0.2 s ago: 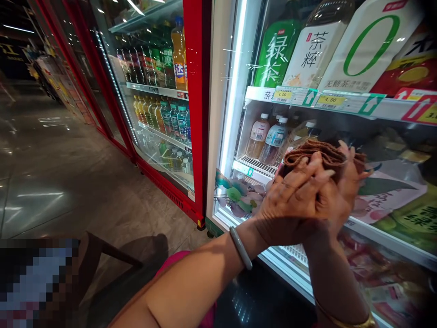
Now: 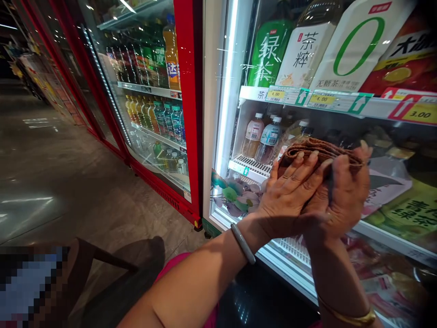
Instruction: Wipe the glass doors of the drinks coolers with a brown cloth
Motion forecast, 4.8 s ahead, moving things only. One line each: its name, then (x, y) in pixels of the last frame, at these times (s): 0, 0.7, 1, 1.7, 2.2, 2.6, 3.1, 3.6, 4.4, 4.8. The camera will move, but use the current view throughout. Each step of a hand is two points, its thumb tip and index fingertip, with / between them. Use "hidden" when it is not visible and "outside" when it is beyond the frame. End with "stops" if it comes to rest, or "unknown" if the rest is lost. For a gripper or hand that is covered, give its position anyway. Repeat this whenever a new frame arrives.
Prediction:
brown cloth: (317, 161) (299, 163) (278, 150) (295, 164) (281, 145) (294, 160) (290, 162) (293, 155) (259, 152) (270, 152)
left hand: (326, 209)/(319, 164) (305, 187)/(315, 157) (291, 175)/(303, 145) (293, 185)/(310, 160) (292, 171)/(302, 142) (298, 181)/(313, 152) (293, 181)/(308, 156) (294, 175)/(309, 146) (275, 169)/(274, 138) (291, 173)/(293, 141)
right hand: (329, 185)/(353, 159) (325, 178)/(335, 153) (328, 179)/(344, 152) (321, 179)/(340, 154) (319, 179)/(334, 154) (320, 179)/(334, 155) (314, 178)/(328, 154) (316, 178)/(328, 154) (312, 179)/(324, 155) (317, 179)/(325, 156)

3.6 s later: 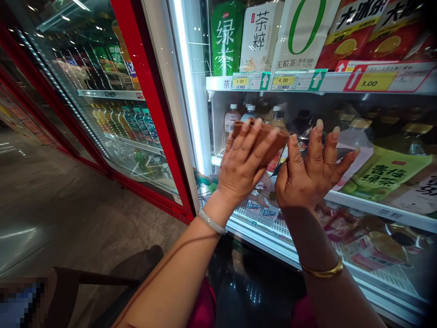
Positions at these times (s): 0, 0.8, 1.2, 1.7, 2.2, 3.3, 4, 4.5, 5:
brown cloth: (260, 142) (229, 144) (238, 143) (281, 149) (333, 150) outside (417, 140) (414, 140) outside
left hand: (266, 162)/(272, 130) (249, 159)/(238, 128) (263, 160)/(256, 128) (300, 173)/(309, 137) (345, 176)/(369, 133) (435, 205)/outside (405, 174)/outside (401, 171)/outside outside
right hand: (286, 161)/(291, 136) (283, 163)/(288, 138) (287, 162)/(289, 139) (328, 162)/(334, 136) (371, 170)/(418, 136) outside outside outside outside

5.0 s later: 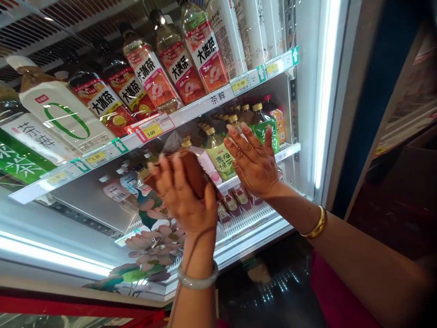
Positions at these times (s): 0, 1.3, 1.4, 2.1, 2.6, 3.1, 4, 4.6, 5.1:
brown cloth: (184, 175) (218, 171) (225, 173) (200, 165) (209, 158) (222, 150) (244, 141) (246, 124) (250, 125)
left hand: (211, 182)/(182, 157) (239, 180)/(219, 154) (244, 181)/(231, 154) (236, 172)/(218, 145) (239, 172)/(224, 143) (249, 166)/(238, 134) (266, 156)/(261, 121) (271, 143)/(260, 102) (269, 145)/(261, 102)
right hand: (233, 161)/(223, 140) (243, 153)/(239, 129) (243, 152)/(239, 128) (244, 153)/(237, 128) (244, 153)/(235, 129) (247, 149)/(236, 127) (273, 136)/(266, 113) (285, 130)/(276, 109) (285, 131)/(276, 109)

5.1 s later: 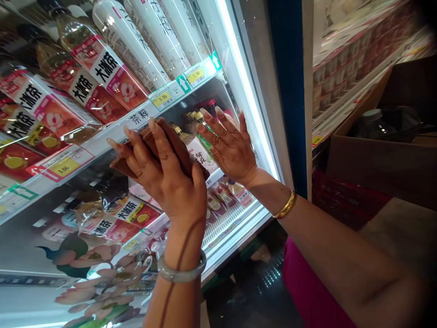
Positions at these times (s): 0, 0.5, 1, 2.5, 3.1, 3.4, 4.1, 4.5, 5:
brown cloth: (159, 153) (169, 157) (183, 158) (220, 156) (231, 147) (226, 103) (243, 100) (218, 130) (218, 135)
left hand: (196, 164)/(161, 128) (204, 169)/(177, 135) (210, 169)/(194, 137) (238, 159)/(228, 133) (249, 149)/(243, 123) (249, 106)/(236, 73) (248, 138)/(231, 93) (222, 171)/(190, 149) (217, 168)/(195, 148)
right hand: (212, 146)/(194, 126) (212, 145)/(194, 126) (212, 144)/(194, 126) (232, 132)/(218, 111) (242, 123)/(232, 103) (261, 110)/(247, 92) (237, 134)/(246, 93) (218, 148)/(223, 108) (219, 153)/(222, 116)

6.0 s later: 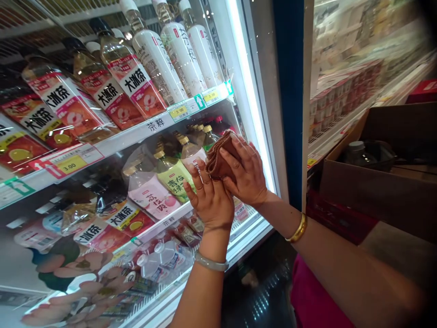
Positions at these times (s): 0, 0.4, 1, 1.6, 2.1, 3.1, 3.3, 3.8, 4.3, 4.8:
brown cloth: (223, 158) (226, 156) (222, 155) (199, 167) (174, 180) (109, 222) (105, 222) (111, 222) (112, 219) (101, 225)
left hand: (222, 181)/(211, 161) (213, 188)/(207, 165) (191, 196)/(173, 175) (162, 209)/(134, 191) (146, 218)/(120, 196) (100, 252)/(51, 240) (98, 255)/(56, 238) (92, 255)/(40, 246) (93, 257)/(38, 250) (92, 259)/(36, 253)
right hand: (223, 176)/(221, 150) (225, 173)/(224, 148) (216, 174)/(216, 144) (197, 189)/(193, 159) (179, 200)/(167, 171) (125, 243)/(92, 222) (129, 240)/(89, 226) (131, 241)/(87, 227) (129, 243)/(97, 220) (123, 243)/(82, 225)

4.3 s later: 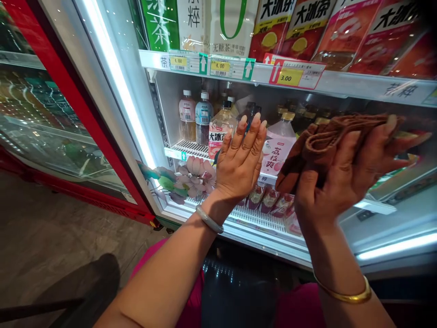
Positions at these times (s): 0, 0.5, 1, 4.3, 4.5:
brown cloth: (335, 149) (344, 148) (331, 151) hidden (333, 151)
right hand: (294, 174)/(331, 139) (309, 173)/(343, 135) (293, 175)/(308, 145) unknown

